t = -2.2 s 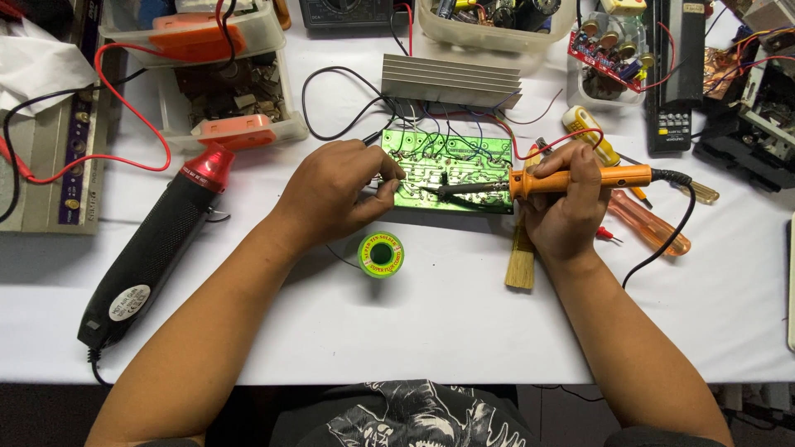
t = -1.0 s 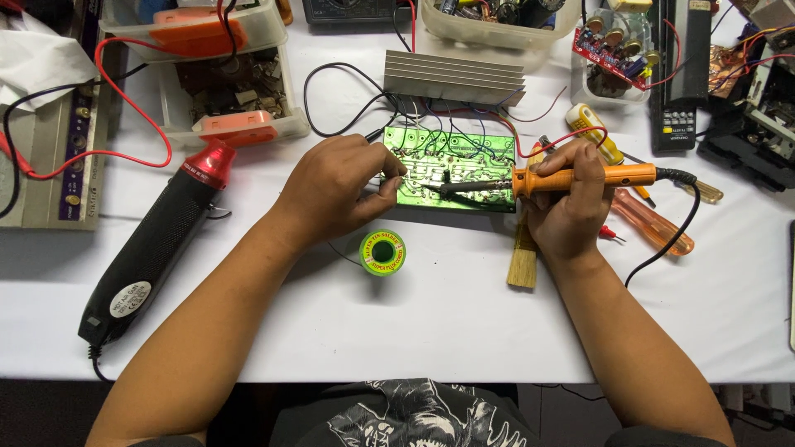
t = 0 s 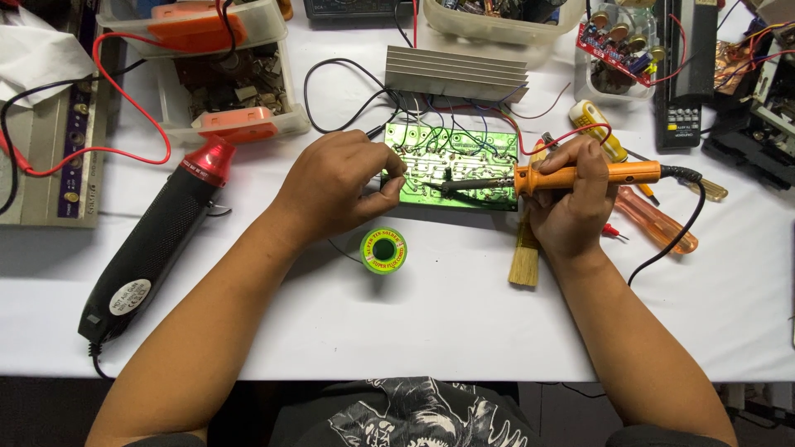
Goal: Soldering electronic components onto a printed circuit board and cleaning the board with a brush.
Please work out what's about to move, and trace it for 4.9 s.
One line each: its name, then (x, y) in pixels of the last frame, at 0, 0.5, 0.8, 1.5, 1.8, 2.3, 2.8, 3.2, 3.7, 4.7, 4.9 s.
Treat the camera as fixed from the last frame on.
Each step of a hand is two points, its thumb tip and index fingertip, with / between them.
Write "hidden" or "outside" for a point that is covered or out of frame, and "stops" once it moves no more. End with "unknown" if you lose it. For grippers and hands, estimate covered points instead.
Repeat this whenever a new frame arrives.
left hand: (398, 171)/(392, 173) (402, 173)/(395, 175) (406, 174)/(400, 173) (412, 176)/(406, 173) stops
right hand: (594, 148)/(549, 171) (602, 148)/(556, 171) (614, 147)/(565, 171) (611, 147)/(560, 171) (608, 147)/(558, 169) (606, 145)/(560, 170) (606, 149)/(558, 171) (605, 153)/(558, 177) (598, 150)/(551, 177) (591, 152)/(547, 175) (590, 152)/(549, 177)

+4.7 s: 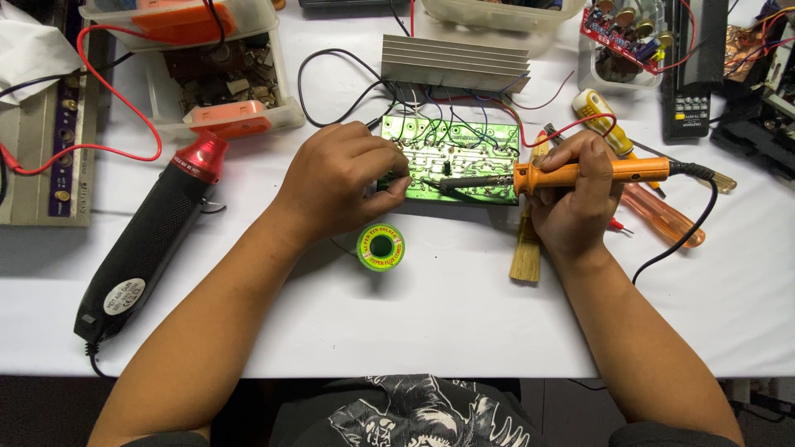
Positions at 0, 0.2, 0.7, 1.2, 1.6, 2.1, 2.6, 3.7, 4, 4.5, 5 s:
orange soldering iron: (560, 175) (561, 174) (578, 172) (576, 176) (575, 175) (572, 175) (572, 176) (577, 175) (579, 174) (577, 175) (572, 177)
thin solder wire strand: (409, 178) (409, 178) (424, 178) (420, 173) (420, 175) (421, 175) (423, 177) (402, 160) (400, 162) (405, 174) (408, 177)
left hand: (408, 175)/(399, 173) (408, 175)/(401, 172) (415, 173)/(416, 172) (413, 172)/(411, 168) (412, 171)/(410, 170) (414, 173)/(410, 172) (415, 173)/(411, 172) (398, 159)/(401, 157) (390, 159)/(390, 157) (397, 171)/(392, 170) (398, 172)/(394, 171)
right hand: (595, 143)/(549, 168) (594, 143)/(551, 170) (624, 137)/(574, 162) (621, 140)/(570, 169) (618, 140)/(568, 166) (610, 143)/(562, 164) (604, 147)/(558, 167) (622, 140)/(571, 166) (625, 138)/(576, 166) (620, 141)/(574, 166) (613, 142)/(563, 167)

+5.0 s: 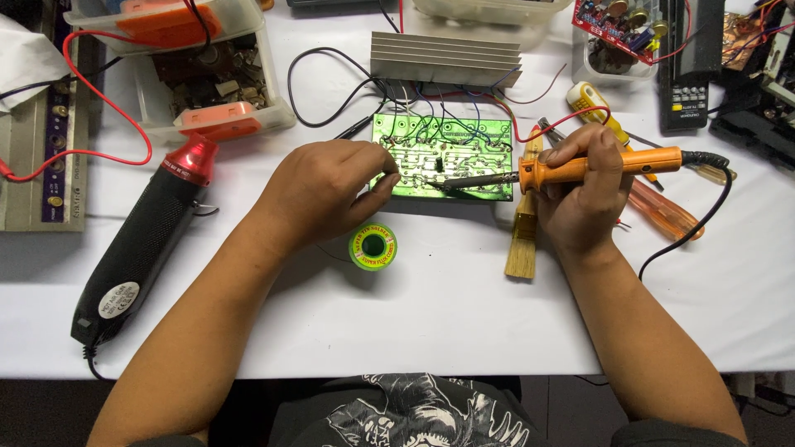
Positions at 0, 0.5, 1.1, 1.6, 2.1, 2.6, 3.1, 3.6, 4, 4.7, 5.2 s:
orange soldering iron: (565, 171) (564, 171) (564, 171) (572, 167) stops
left hand: (389, 171)/(384, 169) (392, 171)/(383, 169) (396, 173)/(394, 172) (398, 169)/(399, 167) (398, 167)/(396, 163) (398, 166)/(396, 162) (399, 165)/(395, 164) (400, 167)/(393, 168) (398, 167)/(393, 165) (400, 168)/(396, 164) (404, 164)/(402, 160)
right hand: (606, 135)/(556, 161) (604, 136)/(553, 164) (605, 137)/(552, 165) (617, 130)/(570, 157) (632, 125)/(580, 153) (621, 123)/(573, 151) stops

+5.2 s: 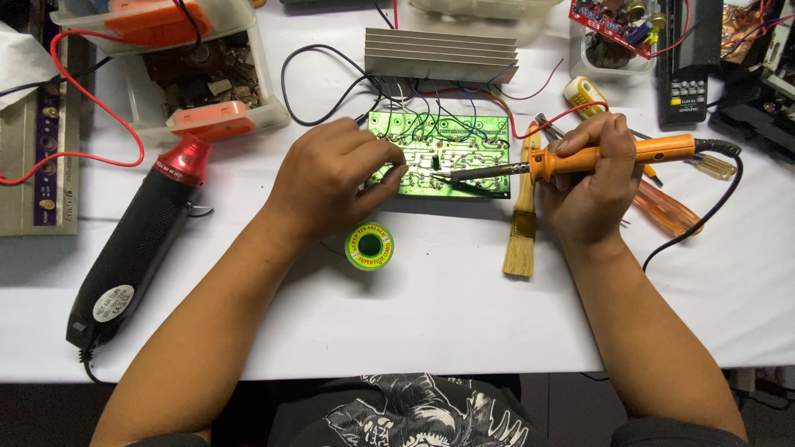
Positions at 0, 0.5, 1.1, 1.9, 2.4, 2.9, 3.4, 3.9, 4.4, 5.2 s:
orange soldering iron: (574, 160) (575, 160) (573, 161) (572, 161) (568, 162) (586, 154) (575, 158) (573, 163) (627, 145) hidden
thin solder wire strand: (406, 166) (407, 170) (410, 172) (413, 174) (416, 175) (362, 146) (359, 153) (349, 155) (353, 146) (344, 138)
left hand: (399, 163)/(397, 158) (398, 168)/(396, 161) (400, 167)/(396, 163) (401, 170)/(402, 165) (403, 170)/(406, 168) (359, 145)/(359, 144) (351, 149)/(353, 148) (347, 152)/(344, 154) (345, 152)/(344, 147) (337, 138)/(336, 143)
right hand: (619, 121)/(572, 149) (616, 121)/(570, 150) (614, 122)/(570, 152) (612, 124)/(571, 150) (607, 123)/(564, 151) (647, 119)/(580, 148) (632, 120)/(566, 149) (631, 121)/(569, 153) (712, 112)/(629, 137) unknown

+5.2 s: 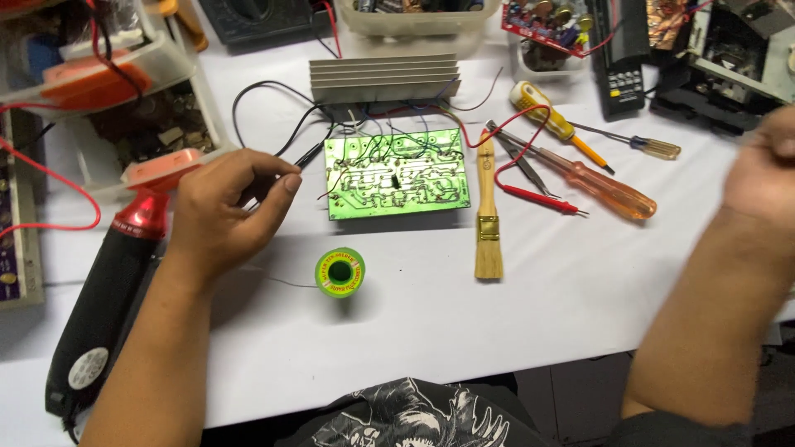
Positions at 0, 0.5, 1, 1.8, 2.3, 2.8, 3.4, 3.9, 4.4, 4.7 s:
orange soldering iron: hidden hidden outside (762, 252) (754, 262) (733, 256) (731, 256) (726, 233) (724, 243) (724, 243)
thin solder wire strand: (299, 175) (293, 187) (300, 200) (309, 203) (308, 199) (306, 199) (305, 197) (306, 197) (279, 295) (279, 295)
left hand: (293, 176)/(292, 180) (282, 191)/(283, 191) (293, 202)/(291, 205) (298, 206)/(296, 206) (297, 205)/(297, 205) (299, 202)/(296, 202) (296, 200)/(293, 200) (295, 200)/(295, 198) (282, 169)/(287, 148) (277, 176)/(302, 169)

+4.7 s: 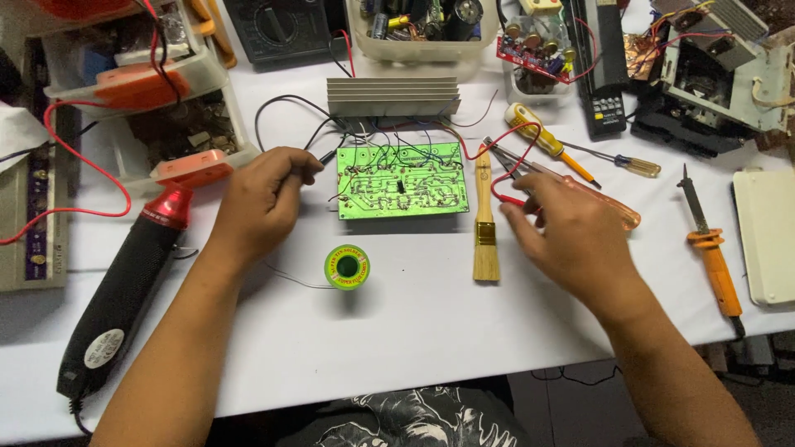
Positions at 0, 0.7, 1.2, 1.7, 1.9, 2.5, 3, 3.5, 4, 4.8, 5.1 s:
wooden brush with red tip: (484, 216) (563, 226) (548, 252) (415, 168) (485, 141) (486, 155) (481, 143) (387, 162) (413, 132) (409, 144) (420, 123)
left hand: (296, 174)/(319, 168) (324, 188)/(331, 163) (328, 193)/(335, 162) (347, 218)/(337, 159) stops
right hand: (514, 211)/(519, 187) (552, 245)/(544, 233) (515, 254)/(528, 249) (383, 190)/(390, 177) (452, 149)/(462, 149) (441, 165)/(446, 166) (428, 154)/(431, 150) (359, 179)/(362, 168) (382, 149)/(384, 142) (371, 172)/(367, 153) (381, 158)/(378, 139)

